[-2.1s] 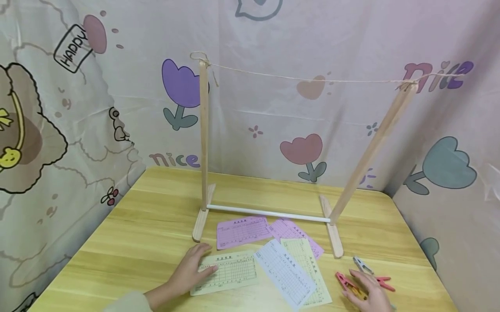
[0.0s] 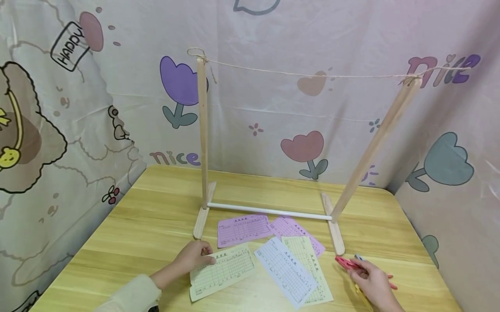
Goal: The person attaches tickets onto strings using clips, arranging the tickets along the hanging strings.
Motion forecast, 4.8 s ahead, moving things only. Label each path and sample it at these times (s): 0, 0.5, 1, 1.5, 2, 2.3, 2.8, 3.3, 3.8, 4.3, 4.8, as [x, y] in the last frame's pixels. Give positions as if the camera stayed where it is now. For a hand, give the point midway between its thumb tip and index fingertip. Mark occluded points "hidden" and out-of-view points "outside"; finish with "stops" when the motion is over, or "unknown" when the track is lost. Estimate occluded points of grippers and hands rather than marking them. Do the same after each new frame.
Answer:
pale yellow paper ticket: [222, 271] [218, 272] [223, 265] [231, 249] [233, 229] [232, 212] [235, 194] [233, 176] [232, 158] [231, 137] [236, 122]
red plastic clip: [347, 263] [344, 260] [344, 256] [344, 249] [342, 238] [341, 224] [336, 204] [325, 186] [313, 163] [305, 133] [297, 96]
left hand: [207, 263] [205, 263] [208, 256] [212, 245] [212, 229] [211, 214] [213, 197] [212, 182] [210, 163] [211, 143] [215, 129]
right hand: [348, 270] [346, 268] [344, 263] [343, 249] [343, 239] [344, 226] [337, 204] [326, 185] [315, 161] [307, 128] [298, 88]

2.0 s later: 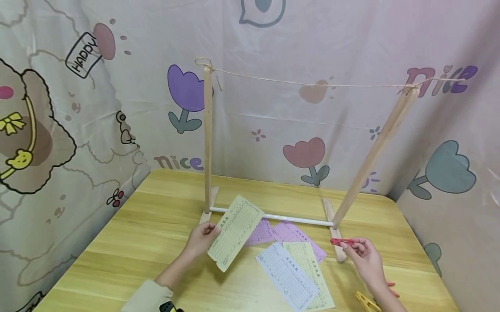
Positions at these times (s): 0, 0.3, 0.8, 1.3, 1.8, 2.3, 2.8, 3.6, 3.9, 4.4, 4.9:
pale yellow paper ticket: [235, 232] [234, 215] [238, 197] [236, 180] [235, 162] [235, 141] [240, 127] [242, 120] [242, 120] [245, 115] [245, 116]
red plastic clip: [343, 243] [342, 229] [337, 209] [326, 190] [314, 168] [307, 138] [299, 103] [273, 61] [261, 61] [256, 62] [256, 69]
left hand: [214, 232] [213, 217] [216, 201] [215, 185] [214, 166] [216, 147] [219, 133] [220, 127] [221, 127] [222, 121] [224, 121]
right hand: [344, 244] [345, 231] [338, 209] [327, 190] [316, 165] [308, 133] [299, 95] [272, 51] [259, 50] [253, 50] [252, 56]

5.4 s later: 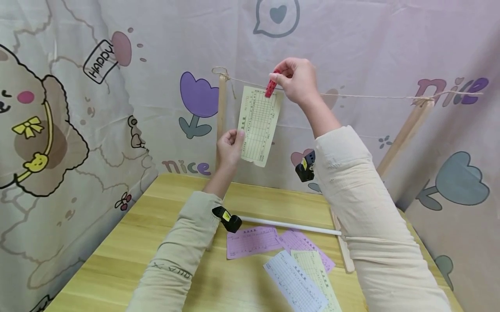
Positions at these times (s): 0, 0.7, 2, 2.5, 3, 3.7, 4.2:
left hand: [237, 130] [237, 131] [238, 133] [240, 134] [238, 134] [235, 148] [238, 167]
right hand: [267, 72] [261, 74] [262, 78] [264, 82] [270, 79] [286, 111] [300, 155]

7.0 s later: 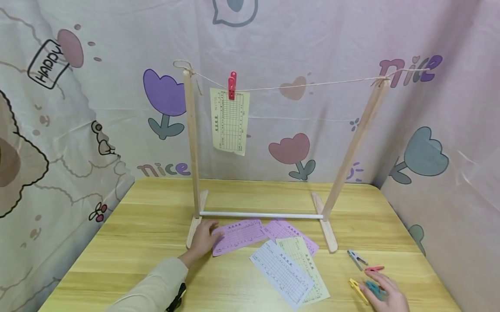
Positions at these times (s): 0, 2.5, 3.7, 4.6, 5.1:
purple paper ticket: [239, 237] [235, 250] [231, 257] [227, 256] [223, 252]
yellow plastic clip: [359, 289] hidden [356, 270] [359, 256] [358, 237]
left hand: [214, 231] [213, 251] [210, 250] [202, 257] [200, 251]

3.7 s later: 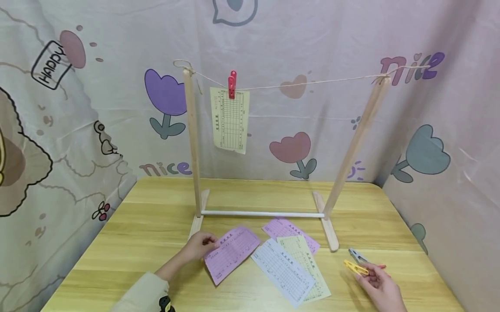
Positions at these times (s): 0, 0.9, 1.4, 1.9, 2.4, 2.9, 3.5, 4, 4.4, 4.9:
purple paper ticket: [232, 255] [228, 254] [224, 250] [227, 238] [241, 223] [250, 204] [258, 186] [262, 170] [268, 157] [268, 143]
yellow plastic clip: [356, 268] [359, 254] [359, 235] [357, 223] [348, 209] [339, 184] [328, 150] [324, 126] [321, 99] [301, 72]
left hand: [212, 248] [203, 255] [201, 250] [203, 238] [218, 224] [226, 210] [235, 193] [240, 179] [245, 166] [245, 154]
right hand: [357, 274] [362, 257] [363, 236] [361, 225] [352, 211] [343, 184] [331, 148] [326, 121] [324, 92] [300, 65]

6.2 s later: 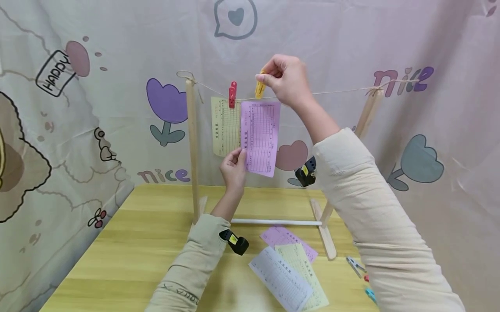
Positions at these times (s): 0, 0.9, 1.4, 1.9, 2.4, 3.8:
yellow plastic clip: [261, 84] [257, 87] [259, 96] [258, 98] stops
left hand: [240, 148] [238, 148] [238, 149] [238, 149] [237, 148] [232, 181]
right hand: [255, 73] [252, 76] [253, 85] [251, 87] [248, 84] [268, 102]

